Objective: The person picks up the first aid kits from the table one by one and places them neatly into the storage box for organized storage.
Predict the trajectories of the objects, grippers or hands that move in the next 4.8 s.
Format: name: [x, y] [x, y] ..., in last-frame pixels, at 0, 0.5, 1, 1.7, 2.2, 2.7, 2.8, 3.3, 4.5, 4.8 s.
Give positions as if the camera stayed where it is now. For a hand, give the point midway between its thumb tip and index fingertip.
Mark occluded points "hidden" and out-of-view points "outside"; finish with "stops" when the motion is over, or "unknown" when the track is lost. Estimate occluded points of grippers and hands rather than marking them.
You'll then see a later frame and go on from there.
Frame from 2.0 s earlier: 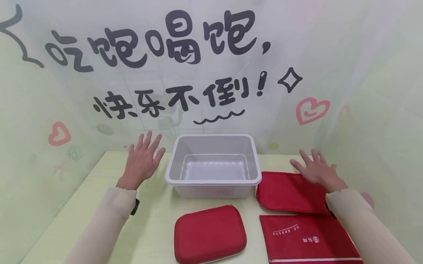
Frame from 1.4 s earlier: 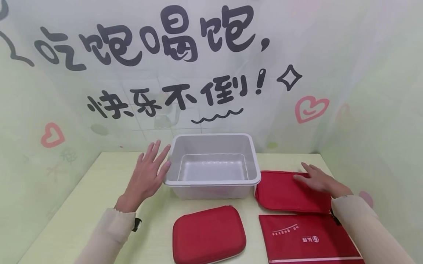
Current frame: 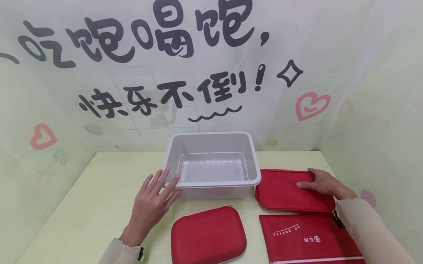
soft red zippered pouch: [294, 190] [294, 190] [294, 190] [302, 179] [310, 161] [301, 150] [297, 150] [271, 147] [222, 151] [217, 154]
right hand: [297, 179] [299, 178] [308, 172] [322, 160] [338, 152] [328, 142] [325, 141] [300, 135] [249, 135] [242, 135]

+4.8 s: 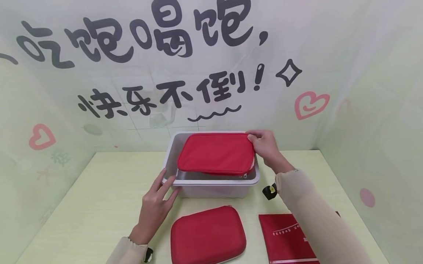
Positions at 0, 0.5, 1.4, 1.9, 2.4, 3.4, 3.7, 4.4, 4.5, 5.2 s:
soft red zippered pouch: [217, 153] [214, 160] [213, 169] stops
right hand: [241, 135] [233, 137] [235, 132] [259, 136] [276, 150] [298, 178] [301, 184] [311, 200] [311, 203] [315, 212]

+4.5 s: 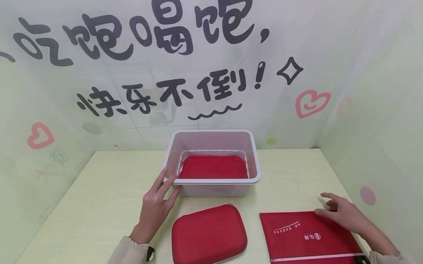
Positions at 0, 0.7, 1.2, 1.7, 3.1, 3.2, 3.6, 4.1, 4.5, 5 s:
flat red pouch with white stripe and logo: [309, 237] [309, 237] [309, 237] [311, 239] [310, 206] [313, 203] [315, 192] [318, 181] [317, 170] [314, 160]
right hand: [312, 201] [316, 210] [315, 212] [312, 217] [325, 191] [327, 188] [335, 178] [340, 168] [342, 159] [343, 148]

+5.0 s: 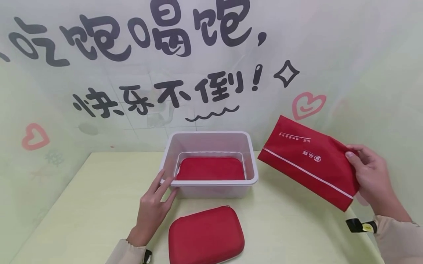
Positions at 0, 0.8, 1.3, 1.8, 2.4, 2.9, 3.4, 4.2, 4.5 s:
flat red pouch with white stripe and logo: [311, 161] [289, 150] [267, 149] [249, 151] [228, 152] [220, 155] [214, 156] stops
right hand: [338, 150] [314, 137] [290, 133] [267, 134] [241, 130] [229, 132] [219, 132] [212, 134] [217, 134]

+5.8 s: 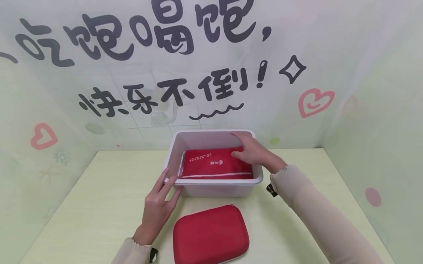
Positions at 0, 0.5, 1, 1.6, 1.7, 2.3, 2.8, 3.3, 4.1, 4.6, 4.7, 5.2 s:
right hand: [224, 145] [233, 142] [249, 143] [261, 158] [262, 161] [262, 184] [254, 196] [244, 204] [230, 210] [224, 213] [223, 213] [221, 217]

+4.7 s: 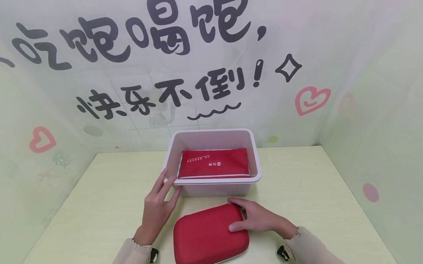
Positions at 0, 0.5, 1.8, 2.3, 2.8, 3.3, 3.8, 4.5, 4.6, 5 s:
red hard-shell first aid case: [211, 233] [211, 233] [222, 233] [225, 234] [228, 223] [223, 214] [221, 187] [217, 161] [217, 160] [214, 153]
right hand: [222, 212] [221, 216] [231, 210] [234, 210] [242, 196] [238, 185] [237, 165] [233, 145] [233, 144] [229, 137]

